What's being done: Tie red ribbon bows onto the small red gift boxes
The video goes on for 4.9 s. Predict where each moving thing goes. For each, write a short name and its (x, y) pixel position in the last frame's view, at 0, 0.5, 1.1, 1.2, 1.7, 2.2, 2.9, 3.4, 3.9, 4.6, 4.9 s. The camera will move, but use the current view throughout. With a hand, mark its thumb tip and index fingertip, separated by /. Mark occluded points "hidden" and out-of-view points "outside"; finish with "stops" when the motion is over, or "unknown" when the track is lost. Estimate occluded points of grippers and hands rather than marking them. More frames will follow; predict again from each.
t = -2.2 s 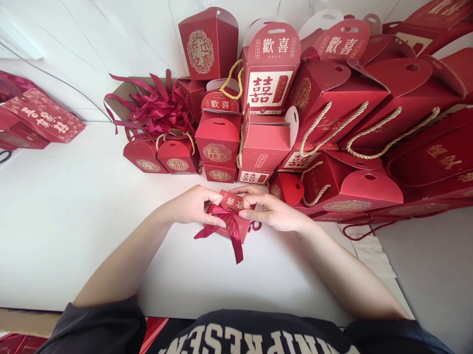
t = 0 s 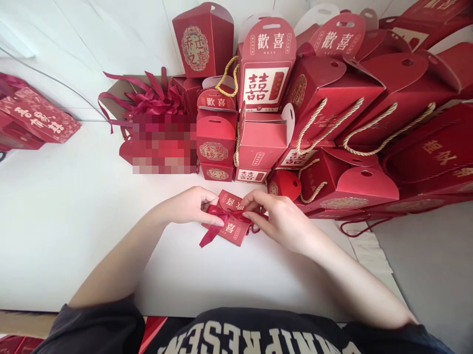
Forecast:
left hand: (226, 226)/(210, 219) (226, 226)/(212, 221) (230, 214)/(214, 218) (231, 219)/(221, 217) (229, 228)/(231, 211) (228, 228)/(231, 210) (218, 223)/(202, 218) (212, 235)/(207, 237) (205, 221)/(196, 226) (204, 227)/(198, 220) (223, 210)/(228, 198)
right hand: (250, 213)/(247, 212) (253, 212)/(265, 227) (263, 240)/(271, 247) (261, 230)/(267, 236) (247, 217)/(253, 215) (247, 227)/(255, 227) (241, 205)/(248, 217) (243, 201)/(255, 213) (245, 205)/(255, 219) (244, 207)/(256, 217) (244, 210)/(255, 218)

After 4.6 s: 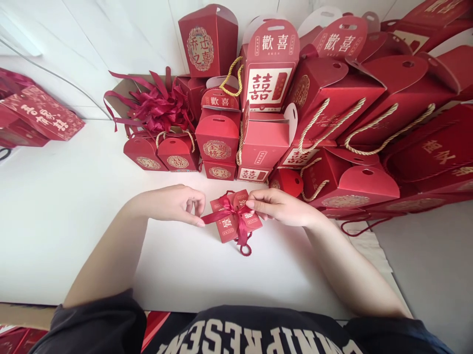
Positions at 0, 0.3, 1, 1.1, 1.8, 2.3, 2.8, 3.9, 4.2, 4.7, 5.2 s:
small red gift box with ribbon bow: (234, 215) (233, 216) (228, 214) (227, 214) (227, 215) (228, 217) (227, 214) (224, 214) (225, 216) (228, 218) (228, 219)
left hand: (207, 223)/(200, 216) (226, 206)/(231, 195) (228, 203)/(202, 206) (228, 204)/(202, 206) (227, 203)/(202, 203) (223, 224)/(201, 206) (216, 206)/(202, 211) (218, 217)/(200, 211) (224, 205)/(197, 204) (220, 209)/(215, 199) (204, 220)/(194, 230)
right hand: (247, 204)/(258, 215) (246, 207)/(257, 215) (240, 216)/(242, 220) (242, 212)/(243, 218) (252, 220)/(271, 235) (247, 213)/(246, 210) (240, 211)/(249, 221) (236, 220)/(240, 224) (245, 218)/(255, 230) (257, 228)/(267, 232) (241, 211)/(238, 217)

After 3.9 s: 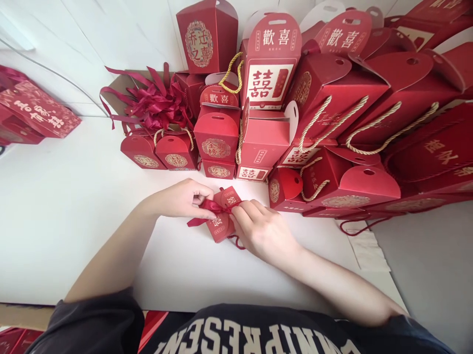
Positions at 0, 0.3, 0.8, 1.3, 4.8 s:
small red gift box with ribbon bow: (223, 214) (224, 216) (227, 219) (227, 219) outside
left hand: (217, 217)/(198, 210) (223, 205)/(196, 203) (219, 208)/(214, 199) (203, 220)/(192, 230) unknown
right hand: (235, 220)/(239, 224) (244, 217)/(255, 230) (256, 229)/(266, 232) (240, 211)/(237, 217) (354, 188)/(362, 149)

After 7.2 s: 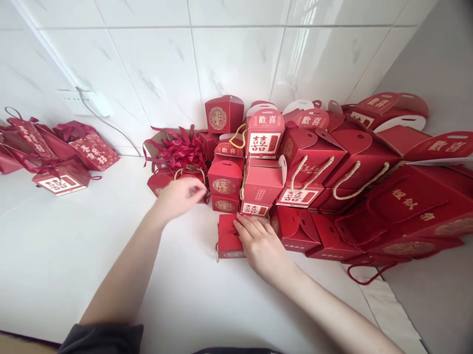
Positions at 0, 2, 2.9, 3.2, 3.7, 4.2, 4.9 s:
long red satin ribbon: hidden (345, 280) (275, 260) (275, 262) (272, 259) stops
left hand: (201, 190)/(203, 191) (229, 226)/(237, 219) (241, 239)/(233, 230) (241, 250)/(226, 247) (244, 230)/(234, 228) (239, 226)/(237, 227) (242, 217)/(231, 226)
right hand: (246, 237)/(235, 223) (340, 231)/(331, 253) (270, 210)/(264, 224) (263, 216)/(270, 237) (254, 220)/(259, 233) (250, 224)/(259, 238) (247, 221)/(257, 235)

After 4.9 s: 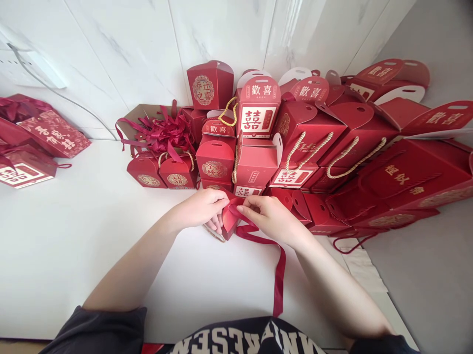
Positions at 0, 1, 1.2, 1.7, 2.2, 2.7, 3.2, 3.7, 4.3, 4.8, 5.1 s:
small red gift box with gold rope handles: (226, 219) (227, 218) (226, 220) (227, 223) (226, 226) (226, 226) (225, 226) (228, 224) (227, 225) (224, 224) (233, 227)
long red satin ribbon: (265, 241) (247, 248) (248, 247) (248, 248) (248, 248) (247, 248) (244, 246) (236, 219) (239, 223) (224, 213) (234, 214)
left hand: (234, 201)/(223, 211) (222, 197)/(226, 199) (219, 191)/(219, 201) (221, 200)/(204, 206) (226, 204)/(226, 201) (223, 205)/(226, 201) (203, 194)/(201, 198) unknown
right hand: (239, 206)/(249, 218) (251, 192)/(242, 198) (235, 200)/(230, 209) (231, 202)/(227, 210) (230, 204)/(233, 215) (228, 205)/(229, 215) (227, 209)/(227, 218) (252, 212)/(257, 222) (244, 223)/(252, 223) (263, 193)/(262, 192) (288, 171)/(297, 164)

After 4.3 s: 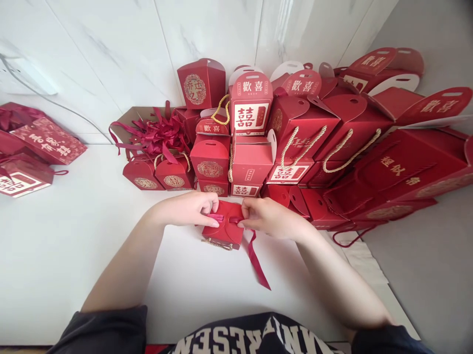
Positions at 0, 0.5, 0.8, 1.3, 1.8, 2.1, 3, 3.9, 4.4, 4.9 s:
long red satin ribbon: (236, 222) (219, 213) (227, 214) (227, 217) (228, 206) (230, 202) (230, 206) (258, 201) (246, 186) (213, 176)
left hand: (218, 225)/(211, 215) (190, 215)/(176, 223) (173, 215)/(164, 224) (181, 173)/(166, 156) (236, 182)/(233, 182) (233, 177)/(229, 180) (248, 194)/(232, 157) (235, 243)/(251, 214) (233, 239)/(236, 212) (233, 224)/(237, 219)
right hand: (241, 222)/(250, 221) (258, 192)/(257, 191) (282, 168)/(291, 160) (289, 158)/(304, 134) (241, 197)/(256, 139) (249, 196)/(260, 141) (247, 186)/(246, 192) (285, 184)/(285, 191) (270, 162)/(270, 175) (216, 152)/(233, 173)

